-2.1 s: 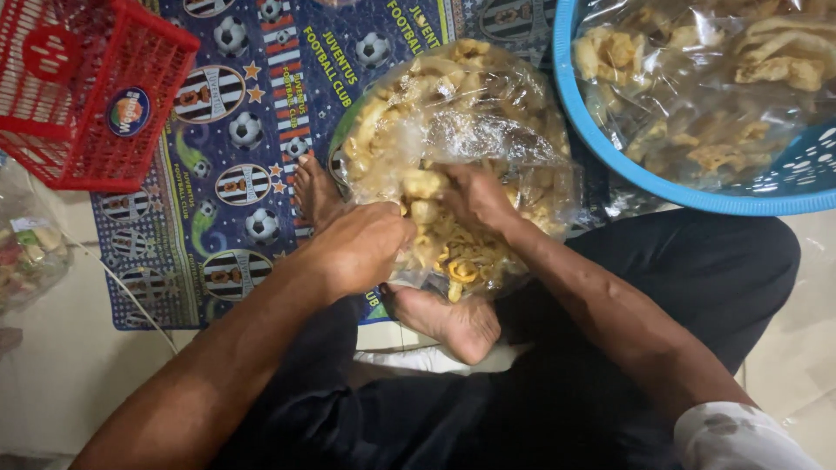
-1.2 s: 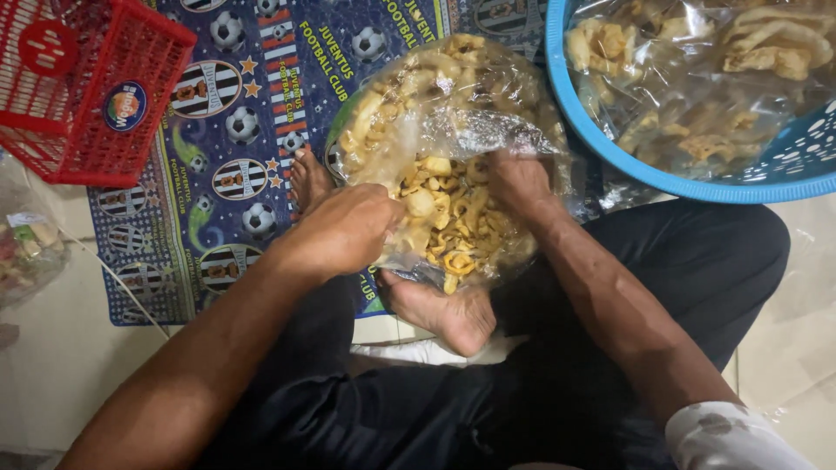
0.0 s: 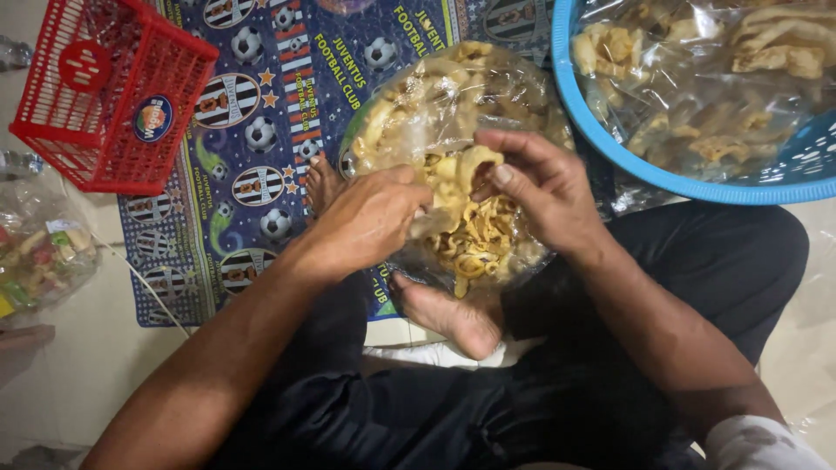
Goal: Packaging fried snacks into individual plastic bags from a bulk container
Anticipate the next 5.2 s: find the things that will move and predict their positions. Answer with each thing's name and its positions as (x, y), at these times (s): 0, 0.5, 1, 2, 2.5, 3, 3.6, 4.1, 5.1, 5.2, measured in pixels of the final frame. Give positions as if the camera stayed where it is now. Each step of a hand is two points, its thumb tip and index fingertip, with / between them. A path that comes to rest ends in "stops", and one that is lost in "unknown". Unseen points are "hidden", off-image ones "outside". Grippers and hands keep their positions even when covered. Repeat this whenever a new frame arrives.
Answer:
small clear plastic snack bag: (439, 204) (442, 219) (446, 222) (446, 240) (449, 233) (450, 220) (441, 204) (446, 189) (433, 189) (434, 187)
curled fried snack piece: (478, 167) (456, 172) (460, 170) hidden hidden hidden hidden hidden hidden hidden
left hand: (407, 203)/(428, 218) (424, 206)/(434, 211) (439, 209)/(439, 207) (443, 203)/(446, 203) (436, 206)/(434, 212) (424, 206)/(427, 209) (413, 202)/(420, 214) (420, 190)/(422, 186) (410, 189)/(407, 187) (410, 191)/(409, 189)
right hand: (494, 171)/(482, 137) (467, 213)/(475, 189) (469, 215)/(476, 191) (467, 235)/(450, 209) (479, 224)/(461, 196) (480, 212)/(475, 202) (468, 193)/(465, 181) (477, 188)/(471, 167) (498, 174)/(503, 168) (497, 164)/(504, 165)

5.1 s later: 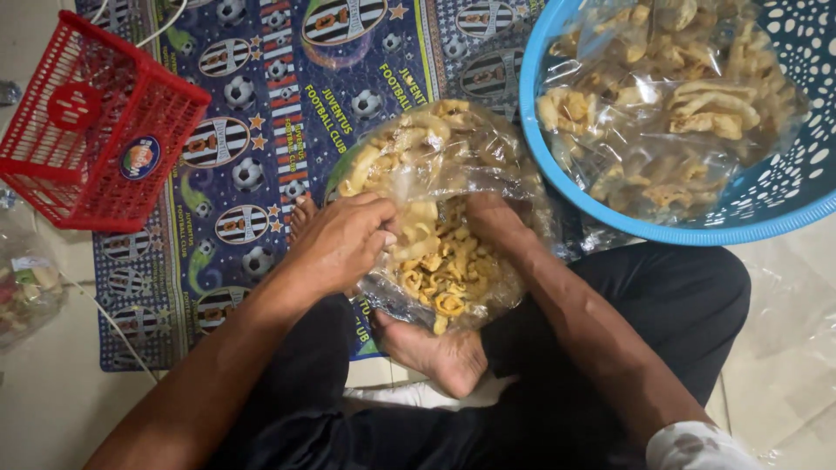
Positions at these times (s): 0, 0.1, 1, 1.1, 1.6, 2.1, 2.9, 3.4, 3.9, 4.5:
small clear plastic snack bag: (413, 235) (413, 233) (423, 244) (423, 243) (425, 237) (431, 239) (433, 223) (440, 223) (448, 227) (447, 233)
long curved fried snack piece: hidden hidden (459, 201) (452, 206) (451, 206) (440, 222) hidden hidden hidden hidden
small flat fried snack piece: hidden hidden hidden hidden hidden hidden (495, 213) (505, 207) (511, 209) (465, 222)
left hand: (391, 235)/(388, 233) (391, 237)/(390, 235) (398, 240)/(410, 249) (397, 237)/(412, 249) (404, 230)/(411, 238) (401, 226)/(413, 240) (409, 229)/(413, 232) (423, 236)/(419, 242) (426, 233)/(428, 249) (424, 227)/(430, 244)
right hand: (475, 217)/(479, 212) (473, 208)/(480, 208) (474, 208)/(491, 198) (471, 210)/(485, 204) (473, 215)/(483, 217) (451, 265)/(454, 254) (494, 226)/(500, 203) (495, 217)/(503, 193) (514, 207)/(519, 176) (476, 223)/(484, 219)

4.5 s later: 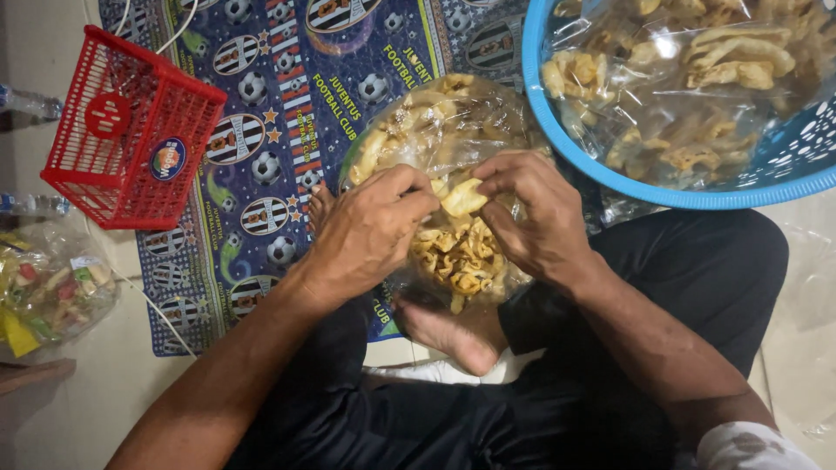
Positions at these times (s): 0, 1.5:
small clear plastic snack bag: (445, 209) (449, 232)
small flat fried snack piece: (464, 197) (461, 219)
left hand: (423, 205)/(429, 221) (430, 223)/(447, 230)
right hand: (475, 197)/(482, 193) (461, 228)/(466, 217)

